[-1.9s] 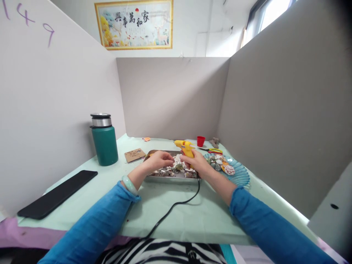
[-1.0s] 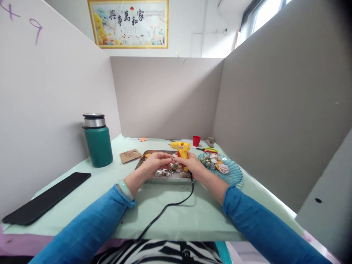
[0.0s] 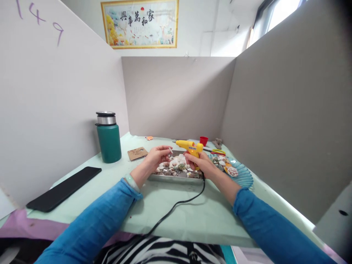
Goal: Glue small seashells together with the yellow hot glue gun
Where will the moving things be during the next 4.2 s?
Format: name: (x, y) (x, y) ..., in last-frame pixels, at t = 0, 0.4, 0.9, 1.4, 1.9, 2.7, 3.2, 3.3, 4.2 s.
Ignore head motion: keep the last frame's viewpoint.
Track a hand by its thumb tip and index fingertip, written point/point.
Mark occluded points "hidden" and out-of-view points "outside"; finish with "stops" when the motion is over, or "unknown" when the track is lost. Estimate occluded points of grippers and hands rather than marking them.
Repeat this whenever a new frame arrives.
right hand: (185, 155)/(186, 158) (184, 159)/(185, 164) (184, 160)/(185, 165) (184, 159)/(186, 164) (184, 162)/(185, 165) (185, 160)/(187, 164) stops

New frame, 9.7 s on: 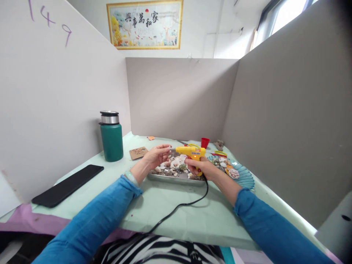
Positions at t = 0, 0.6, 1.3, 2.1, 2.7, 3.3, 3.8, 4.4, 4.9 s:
yellow hot glue gun: (194, 152) (194, 152) (194, 151) (194, 151) (194, 151) (194, 152) (193, 151) (187, 154) (166, 167)
small white seashell: (171, 150) (169, 149) (170, 149) (169, 149) (170, 149) (170, 149) (170, 149) (164, 145) (165, 144)
left hand: (170, 150)/(170, 147) (170, 150)/(168, 147) (173, 150)/(169, 148) (172, 150)/(169, 146) (173, 150)/(168, 148) (172, 150)/(169, 146) (172, 150)/(169, 147) (167, 145)/(163, 143) (166, 143)/(162, 141)
right hand: (186, 161)/(189, 165) (186, 160)/(190, 166) (186, 159)/(189, 164) (185, 160)/(187, 163) (185, 160)/(187, 163) (185, 160)/(188, 164) (185, 160)/(188, 163) (182, 161)/(185, 164) (167, 168)/(170, 167)

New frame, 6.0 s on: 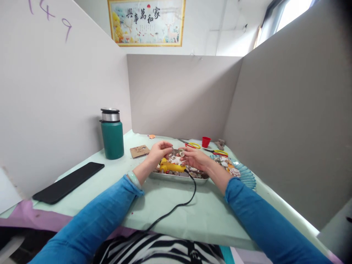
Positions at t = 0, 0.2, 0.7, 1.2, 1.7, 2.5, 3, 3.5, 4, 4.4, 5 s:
left hand: (174, 149)/(172, 147) (174, 150)/(173, 148) (174, 152)/(175, 148) (173, 152)/(175, 151) (174, 153)/(176, 151) (174, 154)/(176, 153) (174, 151)/(177, 152) (176, 153)/(177, 153) (175, 152)/(176, 153) (174, 147)/(175, 148) (180, 154)/(177, 149)

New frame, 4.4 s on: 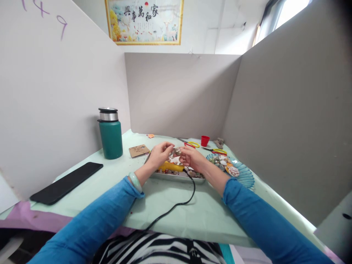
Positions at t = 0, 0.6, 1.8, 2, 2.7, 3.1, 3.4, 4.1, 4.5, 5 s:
left hand: (173, 147)/(174, 148) (180, 154)/(176, 148) (175, 154)/(177, 149) (174, 154)/(177, 150) (178, 153)/(178, 150) stops

